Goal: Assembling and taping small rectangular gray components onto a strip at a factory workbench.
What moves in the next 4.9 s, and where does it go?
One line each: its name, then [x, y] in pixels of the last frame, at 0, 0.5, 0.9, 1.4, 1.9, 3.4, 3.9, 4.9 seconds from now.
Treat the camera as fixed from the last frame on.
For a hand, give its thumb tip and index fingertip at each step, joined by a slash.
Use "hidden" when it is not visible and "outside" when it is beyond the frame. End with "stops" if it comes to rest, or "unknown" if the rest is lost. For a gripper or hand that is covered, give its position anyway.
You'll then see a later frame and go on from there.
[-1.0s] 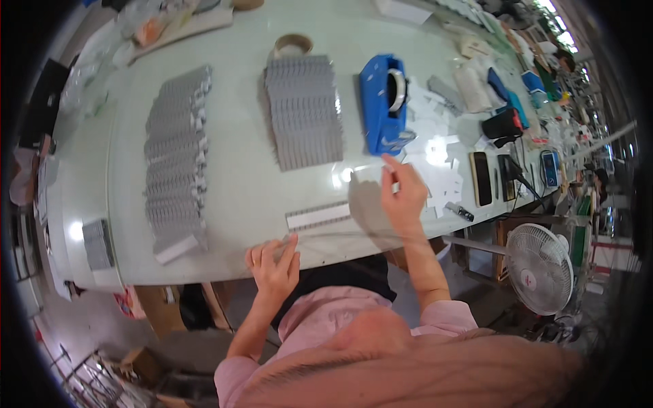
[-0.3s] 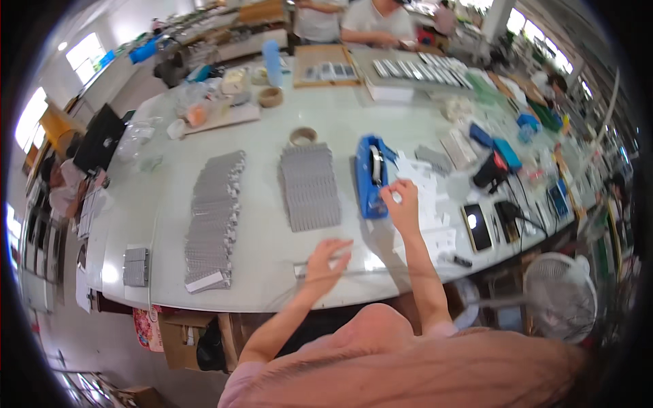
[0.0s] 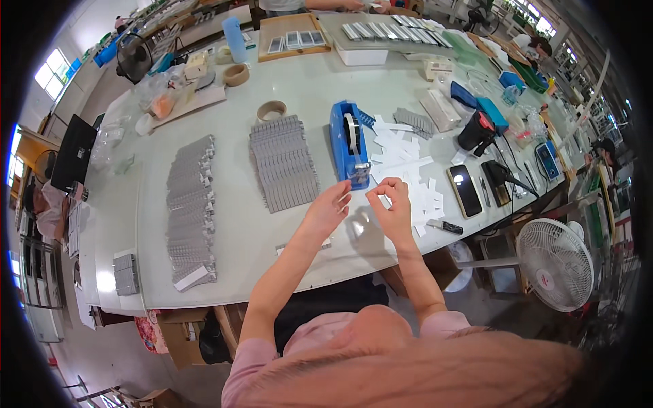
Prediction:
small piece of clear tape: [371, 194] [374, 209] [386, 210] [345, 241] [336, 268] [304, 265] [309, 263] [330, 247]
small piece of clear tape: hidden [364, 167] [367, 171] [309, 246] [291, 289] [295, 265] [290, 269] [288, 266]
left hand: [341, 184]/[348, 182] [356, 172]/[360, 172] [367, 176]/[368, 178] [303, 244]/[298, 242] [290, 293]/[285, 291] [300, 275]/[297, 274] [294, 281]/[290, 279] [290, 271]/[282, 272]
right hand: [369, 196]/[373, 195] [374, 211]/[375, 210] [384, 212]/[388, 211] [349, 244]/[348, 240] [336, 267]/[338, 265] [311, 273]/[305, 270] [320, 272]/[316, 268] [334, 251]/[335, 247]

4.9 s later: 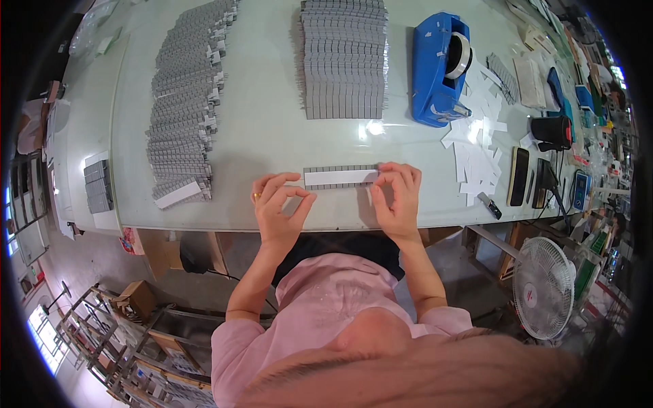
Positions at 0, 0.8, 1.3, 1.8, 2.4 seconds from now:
left hand: [311, 197]/[303, 198] [312, 190]/[305, 193] [312, 189]/[304, 192] [314, 188]/[305, 191] [308, 187]/[294, 180]

